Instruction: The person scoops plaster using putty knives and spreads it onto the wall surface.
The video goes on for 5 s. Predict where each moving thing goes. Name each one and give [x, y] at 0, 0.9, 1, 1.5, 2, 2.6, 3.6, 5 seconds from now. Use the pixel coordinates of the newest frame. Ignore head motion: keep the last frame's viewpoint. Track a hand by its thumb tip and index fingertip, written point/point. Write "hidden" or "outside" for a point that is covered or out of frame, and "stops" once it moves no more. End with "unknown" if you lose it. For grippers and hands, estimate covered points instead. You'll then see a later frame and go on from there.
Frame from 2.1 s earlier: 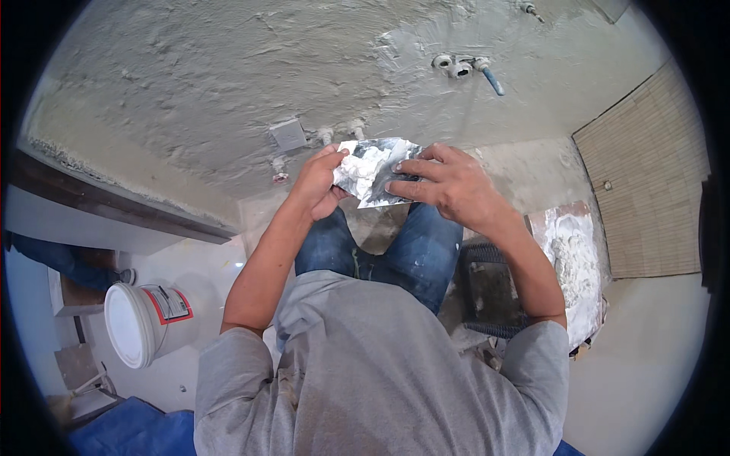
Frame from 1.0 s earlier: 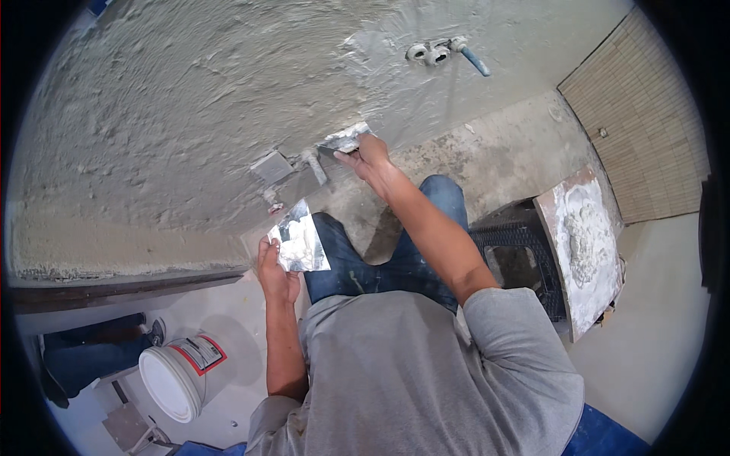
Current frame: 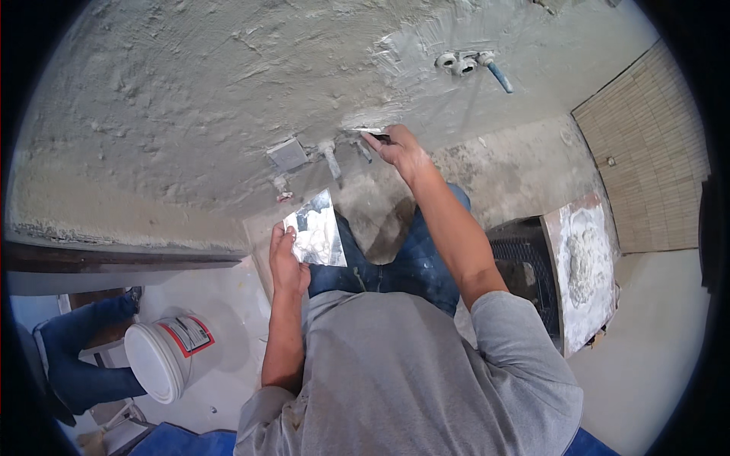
wide metal putty knife: [316, 233] [321, 230] [321, 230] [328, 215] [350, 178] [355, 212] [323, 214] [328, 226]
wide metal putty knife: [372, 133] [371, 131] [367, 126] [407, 88] [380, 205] [389, 207] [397, 133] [398, 132]
left hand: [290, 228]/[296, 220] [298, 225]/[303, 216] [298, 225]/[303, 217] [302, 208]/[309, 197] [326, 187]/[330, 179] [342, 184]/[351, 180] [300, 205]/[306, 193] [304, 215]/[310, 208]
right hand: [383, 126]/[374, 118] [387, 124]/[377, 120] [378, 110]/[368, 110] [427, 90]/[413, 82] [393, 224]/[378, 196] [425, 220]/[392, 227] [408, 134]/[400, 129] [409, 130]/[403, 126]

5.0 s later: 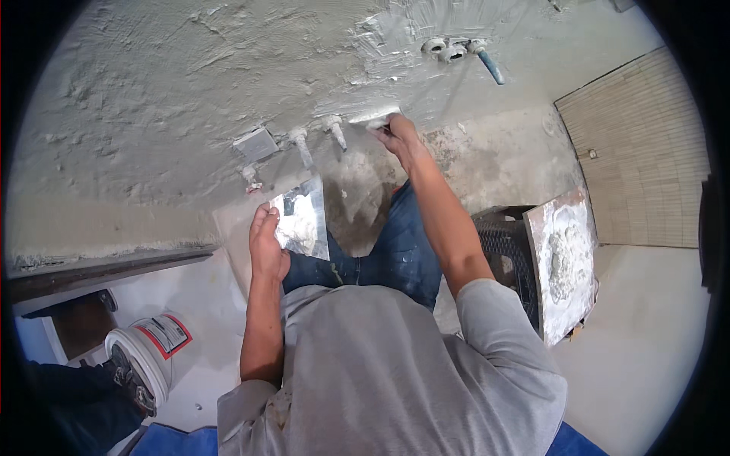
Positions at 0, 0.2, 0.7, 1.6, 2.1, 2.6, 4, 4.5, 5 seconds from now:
wide metal putty knife: [300, 221] [297, 223] [314, 195] [344, 189] [328, 178] [338, 178] [269, 196] [281, 197] [280, 207]
wide metal putty knife: [375, 117] [382, 91] [424, 62] [417, 142] [423, 157] [386, 189] [323, 86] outside [362, 86]
left hand: [274, 210]/[281, 203] [273, 213]/[279, 206] [286, 188]/[293, 177] [314, 175]/[323, 169] [302, 157]/[311, 151] [314, 155]/[323, 151] [243, 195]/[247, 186] [253, 194]/[260, 181] [253, 206]/[257, 193]
right hand: [387, 116]/[380, 111] [389, 79]/[381, 77] [443, 78]/[425, 64] [426, 140]/[409, 128] [431, 167]/[429, 154] [412, 208]/[379, 196] [325, 70]/[314, 70] [410, 1]/outside [347, 84]/[361, 91]

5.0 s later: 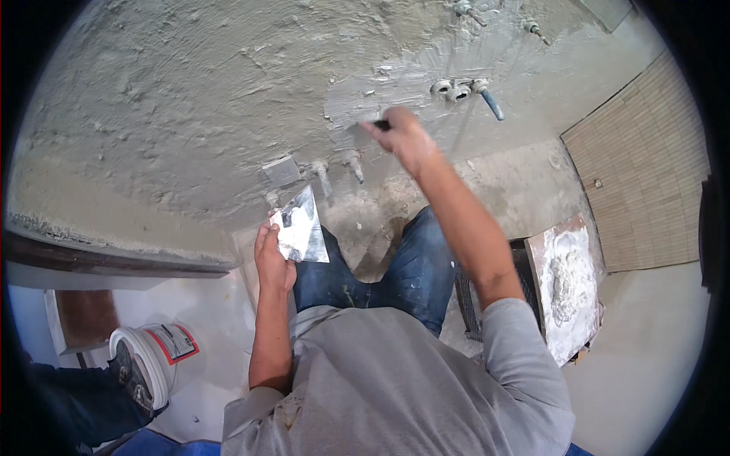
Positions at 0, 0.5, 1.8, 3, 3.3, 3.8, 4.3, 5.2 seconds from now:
wide metal putty knife: [300, 229] [318, 221] [339, 205] [289, 223] [287, 225] [290, 229] [293, 223] [289, 228]
wide metal putty knife: [378, 124] [419, 74] [386, 202] outside outside outside outside outside
left hand: [276, 226]/[280, 215] [292, 215]/[299, 203] [317, 189]/[325, 183] [264, 219]/[269, 209] [263, 221]/[267, 212] [266, 224]/[269, 214] [268, 218]/[273, 207] [266, 223]/[270, 215]
right hand: [365, 122]/[377, 129] [436, 85]/[418, 78] [415, 223]/[381, 218] outside outside outside [335, 9]/outside [346, 3]/outside

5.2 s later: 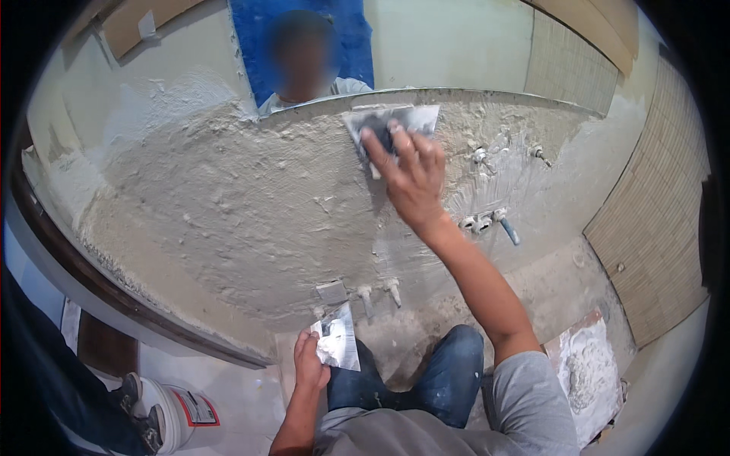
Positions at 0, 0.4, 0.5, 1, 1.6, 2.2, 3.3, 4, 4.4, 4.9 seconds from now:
wide metal putty knife: [335, 340] [340, 340] [340, 339] [342, 337] [374, 303] [384, 324] [346, 329] [341, 334] [334, 335] [353, 297]
wide metal putty knife: [390, 131] [400, 185] [398, 148] [388, 186] [396, 325] [422, 333] [469, 162] [425, 167] [365, 161] [366, 334]
left hand: [316, 333]/[321, 327] [320, 332]/[326, 324] [320, 332]/[326, 324] [322, 330]/[328, 322] [356, 310]/[361, 305] [366, 308]/[373, 305] [324, 325]/[330, 317] [319, 330]/[324, 323] [312, 332]/[318, 323] [332, 311]/[338, 302]
right hand: [393, 163]/[369, 139] [399, 213]/[377, 192] [396, 183]/[377, 158] [389, 206]/[367, 188] [416, 343]/[401, 329] [447, 345]/[415, 344] [469, 188]/[474, 166] [429, 181]/[438, 156] [358, 183]/[370, 155] [381, 346]/[368, 340]

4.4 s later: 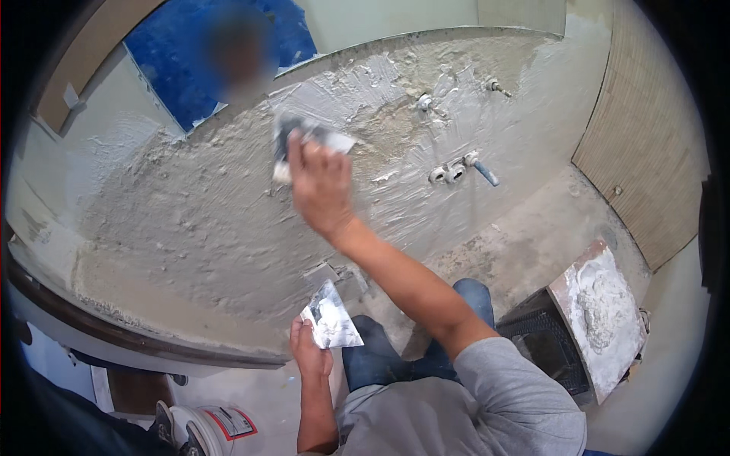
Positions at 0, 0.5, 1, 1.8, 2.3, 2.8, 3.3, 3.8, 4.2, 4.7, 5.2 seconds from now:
wide metal putty knife: [330, 319] [337, 278] [370, 312] [377, 285] [385, 269] [232, 233] [196, 222] stops
wide metal putty knife: [305, 141] [350, 313] [416, 257] [396, 274] [397, 311] [428, 170] [416, 124] [388, 147] [417, 120] [355, 131] [420, 145]
left hand: [308, 321]/[311, 311] [319, 296]/[324, 286] [343, 304]/[349, 294] [371, 256]/[368, 255] [390, 248]/[388, 248] [208, 244]/[200, 233] [162, 236]/[161, 224] [165, 242]/[164, 233] stops
right hand: [305, 164]/[307, 134] [371, 322]/[352, 319] [423, 253]/[408, 243] [414, 288]/[403, 273] [408, 306]/[398, 303] [433, 195]/[432, 184] [417, 145]/[424, 121] [390, 166]/[400, 133] [405, 145]/[422, 118] [355, 158]/[364, 127] [426, 159]/[419, 138]

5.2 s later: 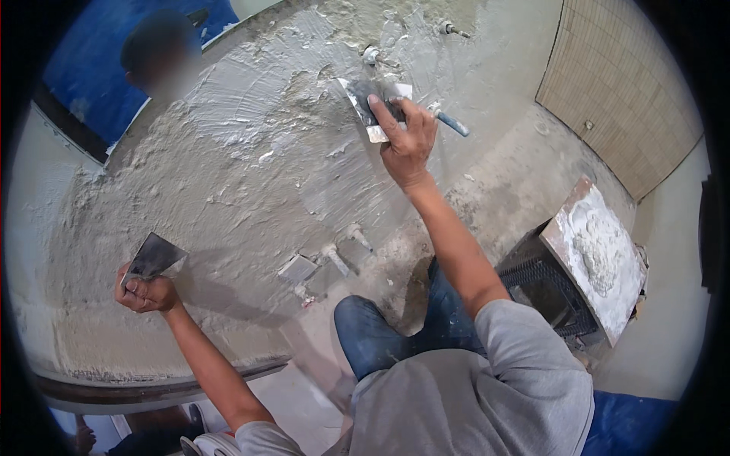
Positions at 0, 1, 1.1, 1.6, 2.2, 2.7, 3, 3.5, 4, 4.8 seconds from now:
wide metal putty knife: [153, 258] [307, 271] [365, 269] [488, 285] [553, 282] [563, 270] [582, 258] [604, 243] [600, 242] [591, 258]
wide metal putty knife: [374, 105] [633, 275] [630, 304] [590, 305] [600, 303] [603, 296] [625, 282] [624, 263] [634, 276] [636, 271]
left hand: [127, 285]/[124, 273] [285, 267]/[273, 259] [343, 261]/[350, 251] [472, 270]/[477, 266] [543, 262]/[546, 257] [556, 251]/[557, 246] [574, 243]/[573, 240] [595, 230]/[591, 224] [592, 230]/[589, 222] [582, 240]/[585, 235]
right hand: [383, 120]/[371, 98] [636, 271]/[637, 261] [642, 299]/[641, 291] [602, 308]/[600, 304] [611, 302]/[608, 295] [615, 292]/[615, 278] [633, 286]/[636, 274] [625, 282]/[632, 269] [635, 293]/[638, 284] [646, 275]/[644, 260]

